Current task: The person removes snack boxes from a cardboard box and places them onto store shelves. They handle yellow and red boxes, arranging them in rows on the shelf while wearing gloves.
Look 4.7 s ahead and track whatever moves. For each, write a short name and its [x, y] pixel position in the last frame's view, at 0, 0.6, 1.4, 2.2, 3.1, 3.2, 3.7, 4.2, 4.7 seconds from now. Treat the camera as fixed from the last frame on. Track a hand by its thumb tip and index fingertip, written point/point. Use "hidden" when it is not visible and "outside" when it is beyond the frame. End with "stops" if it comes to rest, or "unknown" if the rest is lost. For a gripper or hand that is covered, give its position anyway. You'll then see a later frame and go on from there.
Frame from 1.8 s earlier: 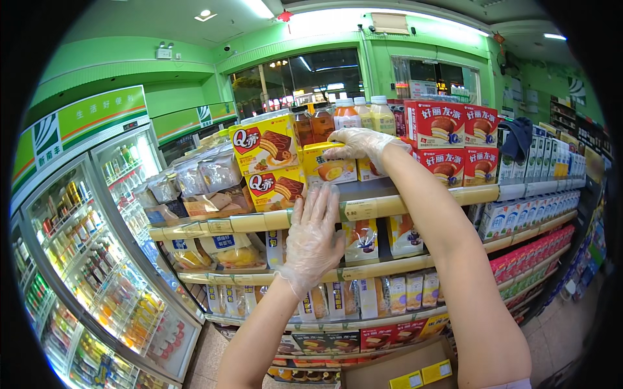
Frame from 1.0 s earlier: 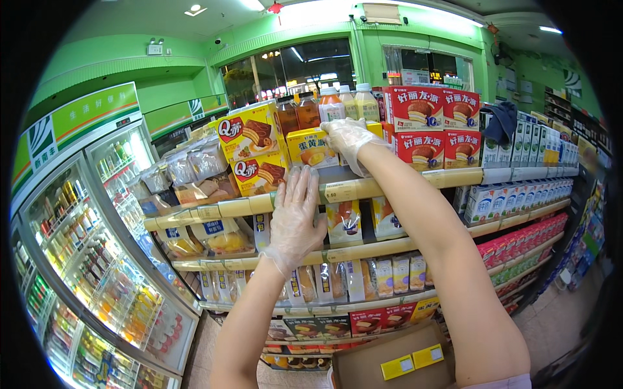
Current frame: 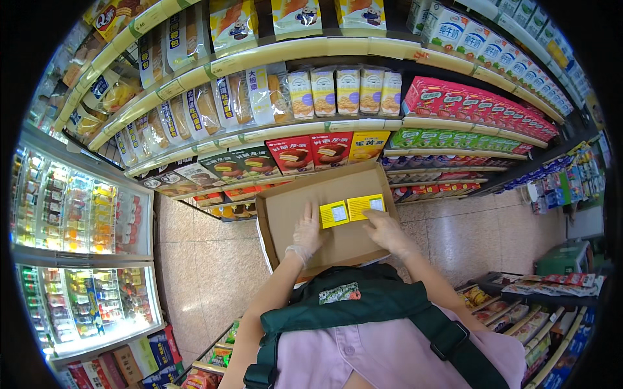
yellow egg-yolk pie box: [334, 214] [319, 224] [267, 148] [316, 225] hidden hidden hidden [310, 234] [310, 234]
left hand: [325, 233]/[315, 202] [302, 212]/[298, 201] [249, 167]/[220, 120] [311, 235]/[299, 215] [209, 21]/outside [207, 20]/outside [206, 21]/outside [206, 28]/outside [205, 19]/outside
right hand: [366, 226]/[366, 212] [335, 214]/[329, 198] [301, 138]/[290, 91] [336, 229]/[327, 207] outside outside outside outside outside

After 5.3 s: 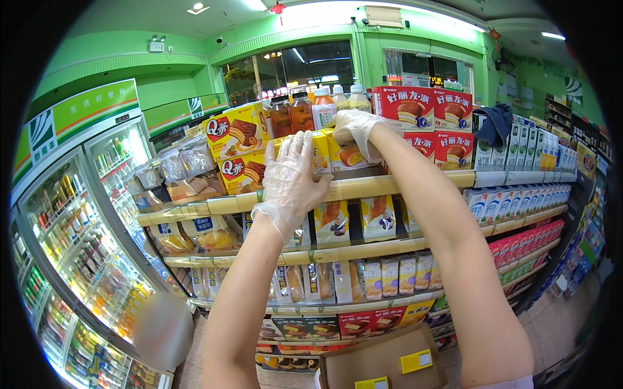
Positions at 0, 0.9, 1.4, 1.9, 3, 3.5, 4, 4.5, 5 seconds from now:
yellow egg-yolk pie box: [371, 384] [371, 384] [371, 384] [371, 384] [371, 384] [371, 384] [375, 384] [383, 365] [374, 300]
left hand: [324, 175]/[307, 133] [322, 170]/[303, 135] [299, 150]/[303, 136] [304, 145]/[304, 140] [354, 361]/[348, 339] outside/[352, 375] outside/[355, 376] [357, 362]/[346, 352] [338, 326]/[325, 315]
right hand: [340, 139]/[339, 138] [345, 146]/[343, 144] [340, 150]/[338, 140] [341, 153]/[342, 146] [402, 140]/[407, 103] [396, 386]/[392, 363] [409, 378]/[405, 352] [396, 359]/[386, 344] [390, 291]/[385, 267]

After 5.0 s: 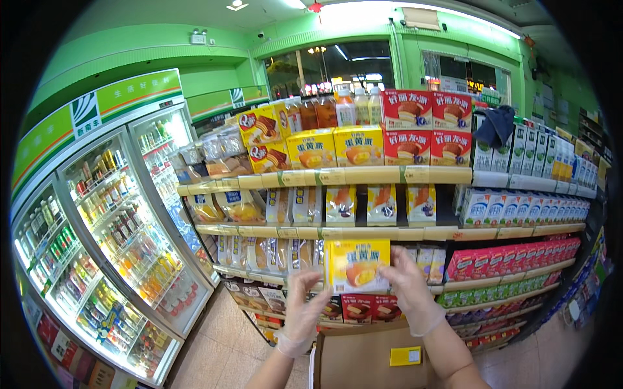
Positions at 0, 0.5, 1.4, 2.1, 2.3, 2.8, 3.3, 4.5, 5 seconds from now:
yellow egg-yolk pie box: [357, 266] [317, 115] [314, 116] [308, 116] [306, 123] stops
yellow egg-yolk pie box: [405, 356] [405, 356] [405, 356] [405, 356] [405, 356] [405, 356] [398, 357] [384, 349] [384, 346]
left hand: [328, 288]/[319, 277] [300, 141]/[301, 129] [308, 160]/[284, 132] [317, 161]/[291, 134] [324, 171]/[299, 141] [363, 372]/[357, 351] [377, 378]/[369, 361] [356, 343]/[374, 353] [357, 345]/[367, 344]
right hand: [379, 267]/[380, 247] [339, 114]/[345, 93] [334, 126]/[345, 107] [328, 126]/[339, 107] [335, 128]/[345, 103] [403, 361]/[408, 342] [402, 367]/[406, 349] [402, 328]/[393, 344] [403, 332]/[390, 340]

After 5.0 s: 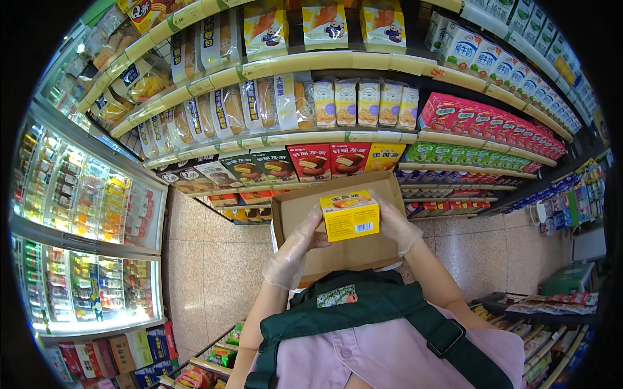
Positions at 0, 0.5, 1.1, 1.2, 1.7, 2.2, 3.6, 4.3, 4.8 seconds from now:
yellow egg-yolk pie box: [349, 216] [355, 219] [341, 228] [338, 227] [346, 210] [368, 226] [383, 236] [416, 225] [388, 220]
left hand: [314, 215]/[328, 210] [320, 213]/[332, 215] [315, 214]/[331, 220] [314, 214]/[330, 219] [331, 236]/[344, 216] [345, 267]/[364, 257] [350, 274]/[368, 264] [374, 271]/[390, 259] [364, 270]/[370, 270]
right hand: [369, 190]/[355, 200] [375, 192]/[361, 201] [378, 198]/[363, 211] [377, 197]/[363, 211] [382, 189]/[356, 188] [374, 184]/[348, 193] [369, 188]/[340, 203] [380, 192]/[356, 208] [370, 191]/[350, 201]

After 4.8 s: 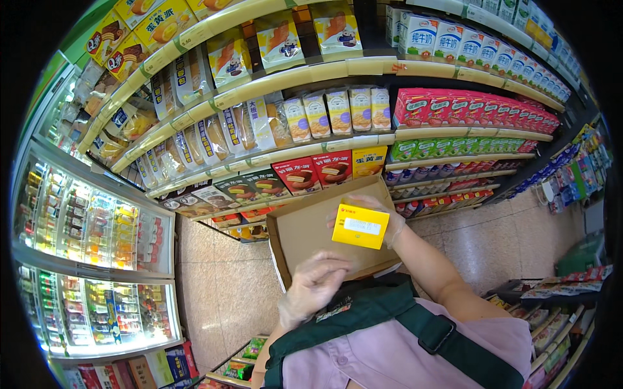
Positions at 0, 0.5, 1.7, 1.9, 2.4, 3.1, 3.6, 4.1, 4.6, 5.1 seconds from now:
yellow egg-yolk pie box: [360, 226] [357, 225] [370, 225] [377, 229] [357, 264] [331, 229] [322, 235] [323, 233] [320, 226] [323, 235]
left hand: [342, 277]/[349, 276] outside outside outside [335, 267]/[346, 231] [325, 259]/[303, 225] [317, 254]/[300, 227] [317, 251]/[302, 224] [312, 246]/[309, 227] [300, 241]/[326, 238]
right hand: [355, 198]/[337, 210] [344, 194]/[324, 209] [353, 189]/[338, 210] [363, 197]/[344, 216] [362, 225]/[328, 234] [348, 245]/[335, 198] [338, 249]/[326, 205] [337, 248]/[328, 202] [344, 230]/[338, 200] [349, 230]/[338, 217]

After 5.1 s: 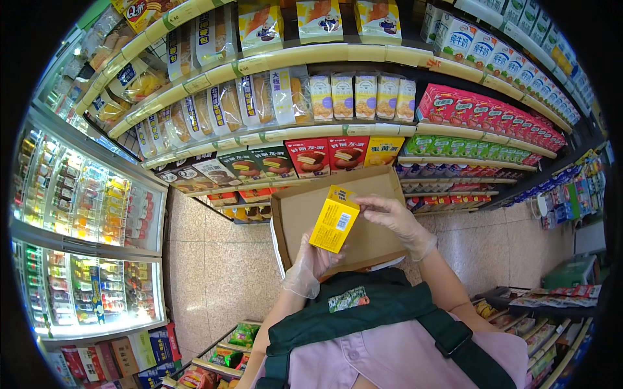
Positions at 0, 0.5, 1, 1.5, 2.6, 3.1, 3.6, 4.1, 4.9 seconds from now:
left hand: [308, 224]/[335, 224] [294, 210]/[321, 235] [298, 210]/[318, 240] [299, 212]/[318, 242] [303, 213]/[321, 241] [304, 212]/[323, 240] [305, 212]/[325, 238] [310, 214]/[324, 224] [312, 212]/[329, 218]
right hand: [366, 217]/[354, 202] [363, 227]/[356, 219] [364, 230]/[355, 225] [366, 229]/[357, 227] [368, 228]/[359, 226] [369, 228]/[361, 226] [370, 228]/[362, 226] [371, 226]/[361, 221] [364, 226]/[357, 206]

